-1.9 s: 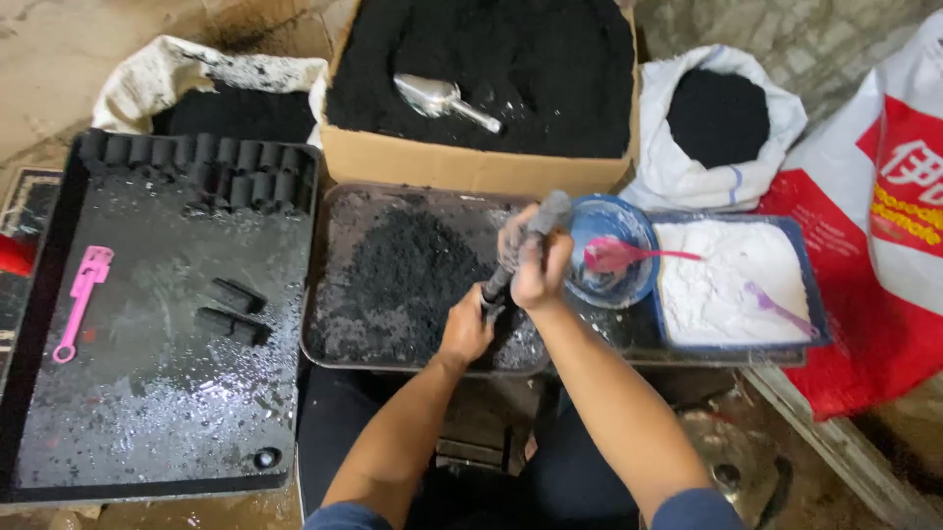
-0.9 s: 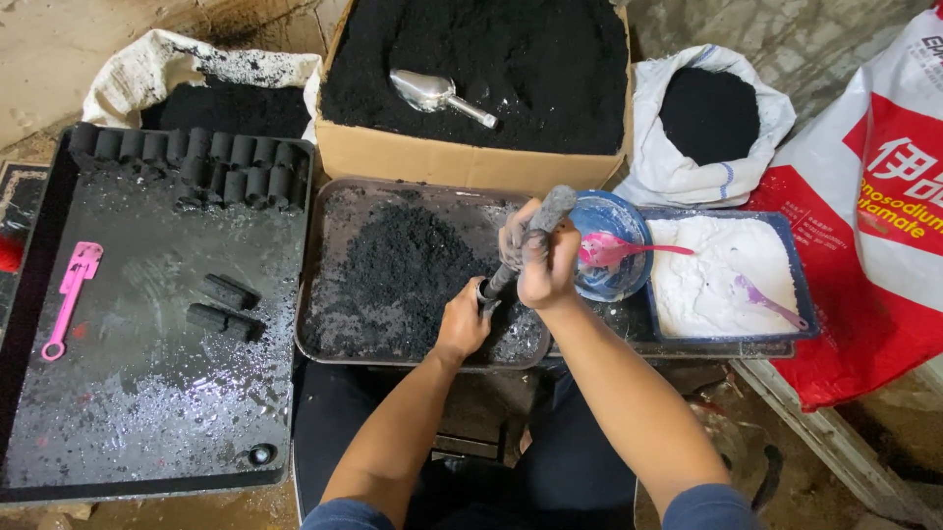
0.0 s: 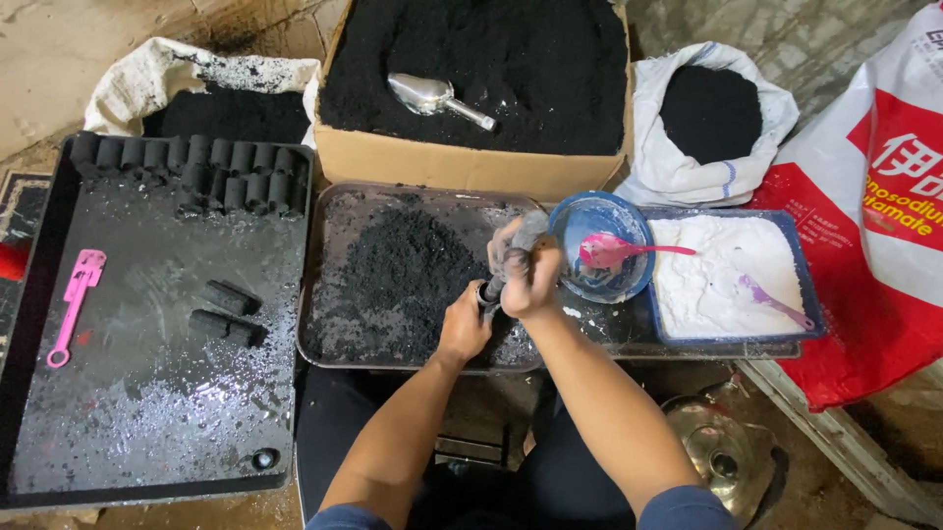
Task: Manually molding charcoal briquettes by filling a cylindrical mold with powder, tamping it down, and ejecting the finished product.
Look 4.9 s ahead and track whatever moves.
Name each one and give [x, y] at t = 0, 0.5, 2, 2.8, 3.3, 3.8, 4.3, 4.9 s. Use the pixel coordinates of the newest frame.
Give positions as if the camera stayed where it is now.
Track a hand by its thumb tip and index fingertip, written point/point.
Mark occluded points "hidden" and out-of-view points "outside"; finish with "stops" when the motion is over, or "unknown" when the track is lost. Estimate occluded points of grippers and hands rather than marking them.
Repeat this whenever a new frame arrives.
long gray tamping rod: [510, 262] [516, 250] [510, 250] [533, 246] [541, 247] [545, 242] [533, 244] [537, 249]
right hand: [514, 248]/[495, 260] [525, 228]/[505, 243] [516, 227]/[500, 245] [569, 214]/[534, 229] [575, 208]/[540, 227] [581, 209]/[544, 228] [555, 222]/[524, 239] [553, 232]/[536, 236]

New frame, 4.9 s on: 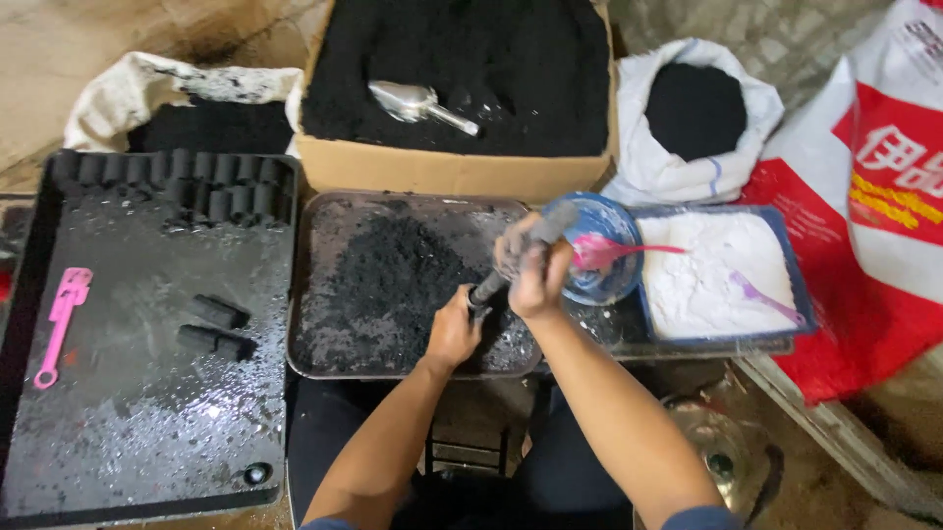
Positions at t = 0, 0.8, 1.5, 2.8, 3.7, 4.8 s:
long gray tamping rod: [516, 261] [544, 277] [536, 264] [523, 259] [501, 282] [507, 265]
right hand: [530, 243]/[515, 246] [585, 267]/[556, 268] [570, 253]/[558, 228] [548, 247]/[518, 255] [512, 286]/[498, 289] [522, 263]/[507, 242]

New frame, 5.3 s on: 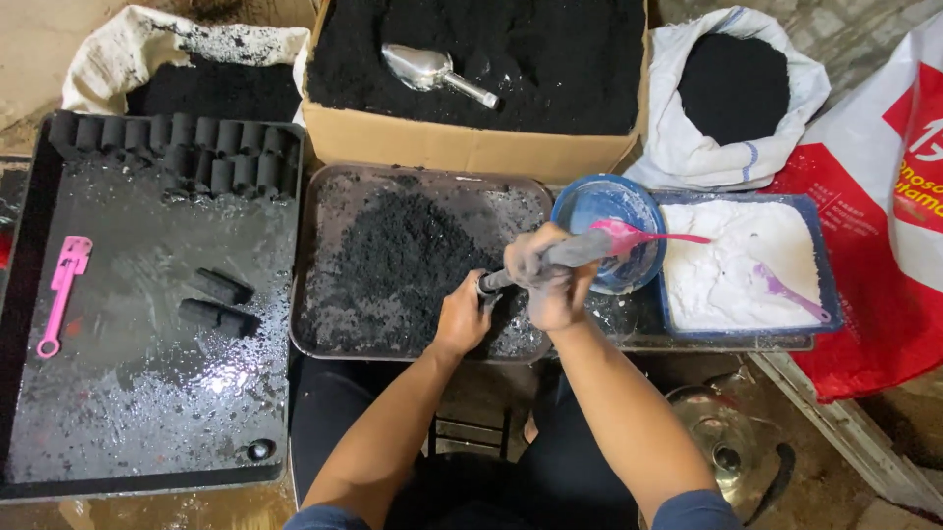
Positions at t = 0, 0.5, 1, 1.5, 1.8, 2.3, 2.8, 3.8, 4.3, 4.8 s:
long gray tamping rod: [535, 266] [523, 266] [530, 255] [530, 252] [531, 239] [534, 243] [535, 251] [532, 259] [533, 257] [508, 261]
right hand: [573, 252]/[531, 266] [536, 262]/[515, 259] [550, 242]/[527, 254] [529, 239]/[520, 256] [540, 229]/[521, 246] [553, 237]/[530, 248] [558, 230]/[528, 243] [556, 239]/[522, 254] [563, 237]/[525, 253] [512, 232]/[491, 250]

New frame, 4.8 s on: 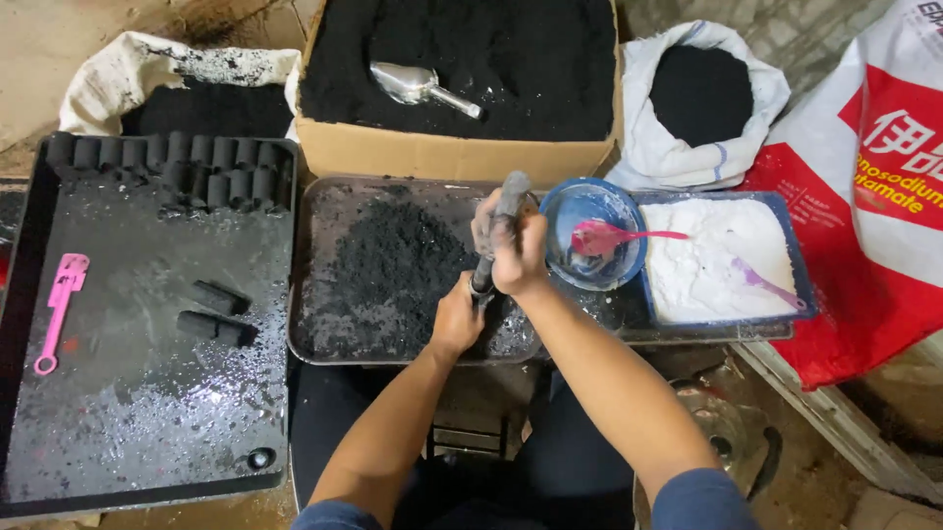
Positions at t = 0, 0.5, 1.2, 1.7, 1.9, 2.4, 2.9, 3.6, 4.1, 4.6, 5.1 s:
long gray tamping rod: [497, 240] [503, 244] [503, 242] [506, 243] [520, 235] [507, 241] [516, 235] [527, 250] [495, 281] [491, 258] [638, 248]
right hand: [499, 211]/[480, 232] [509, 221]/[493, 236] [511, 222]/[490, 239] [512, 226]/[498, 229] [542, 210]/[512, 226] [516, 212]/[495, 232] [539, 214]/[507, 231] [551, 236]/[520, 247] [484, 281]/[474, 291] [486, 255]/[479, 264] [719, 253]/[643, 249]

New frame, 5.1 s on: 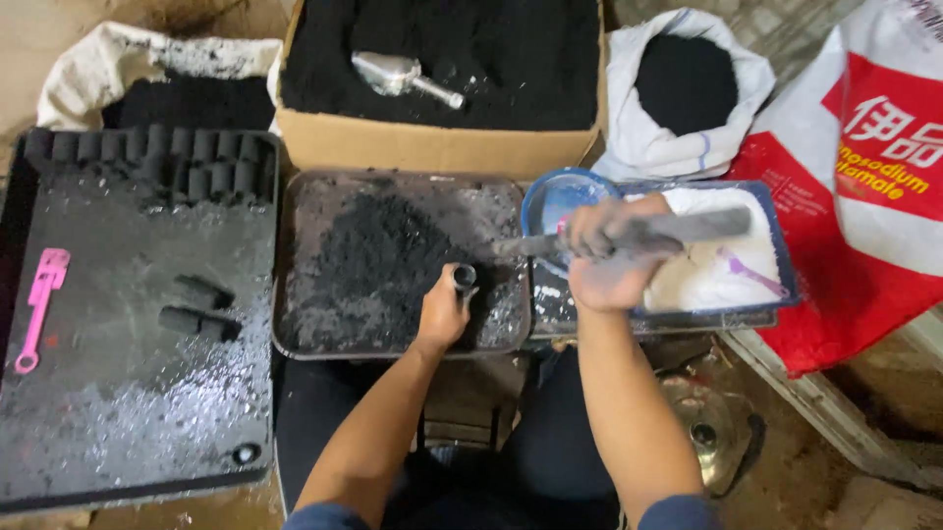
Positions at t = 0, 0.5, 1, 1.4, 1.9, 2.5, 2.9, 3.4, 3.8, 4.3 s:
long gray tamping rod: [607, 236] [563, 280] [571, 285] [594, 322] [559, 349] [457, 348] [328, 352] [324, 341] stops
metal tube mold: [464, 283] [461, 281] [411, 263] [360, 282] [301, 298] [245, 283] [244, 277] [246, 277] [241, 276] [237, 276]
left hand: [472, 290]/[463, 272] [475, 287]/[463, 269] [413, 244]/[397, 261] [351, 272]/[365, 270] [303, 291]/[302, 291] [244, 279]/[255, 271] [248, 279]/[254, 269] [247, 276]/[258, 270] [241, 271]/[257, 267] [241, 271]/[254, 276]
right hand: [685, 238]/[612, 237] [579, 269]/[560, 278] [580, 282]/[570, 270] [620, 346]/[591, 305] [579, 347]/[554, 352] [479, 389]/[476, 402] [367, 393]/[376, 408] [354, 379]/[376, 384] [354, 374]/[371, 386] [354, 379]/[367, 386]

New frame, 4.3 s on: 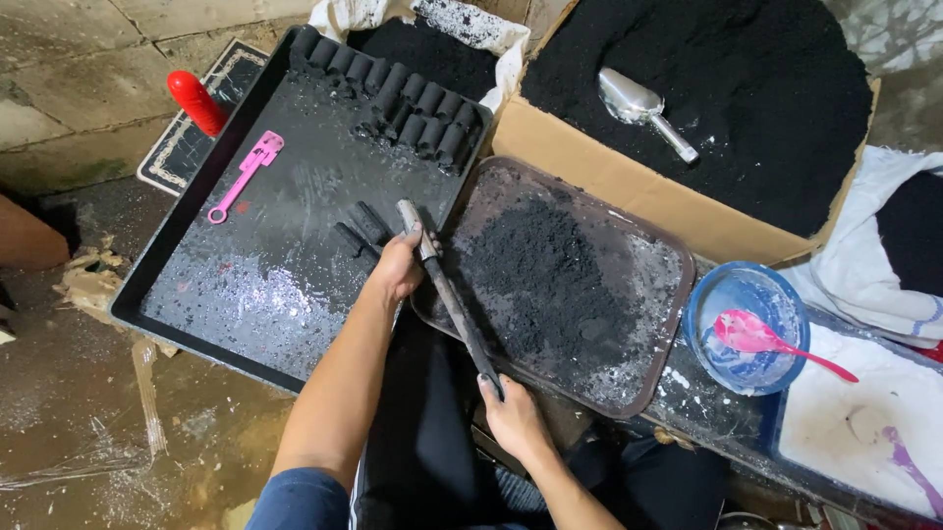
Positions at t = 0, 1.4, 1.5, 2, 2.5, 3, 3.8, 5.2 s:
long gray tamping rod: [463, 325] [459, 327] [458, 327] [455, 326] [454, 325] [453, 323] [449, 327] [442, 319]
right hand: [483, 377]/[484, 386] [477, 377]/[479, 403] [476, 376]/[477, 401] [474, 376]/[472, 398] [471, 375]/[471, 397] [468, 373]/[469, 394] [461, 374]/[463, 391] [454, 362]/[457, 380]

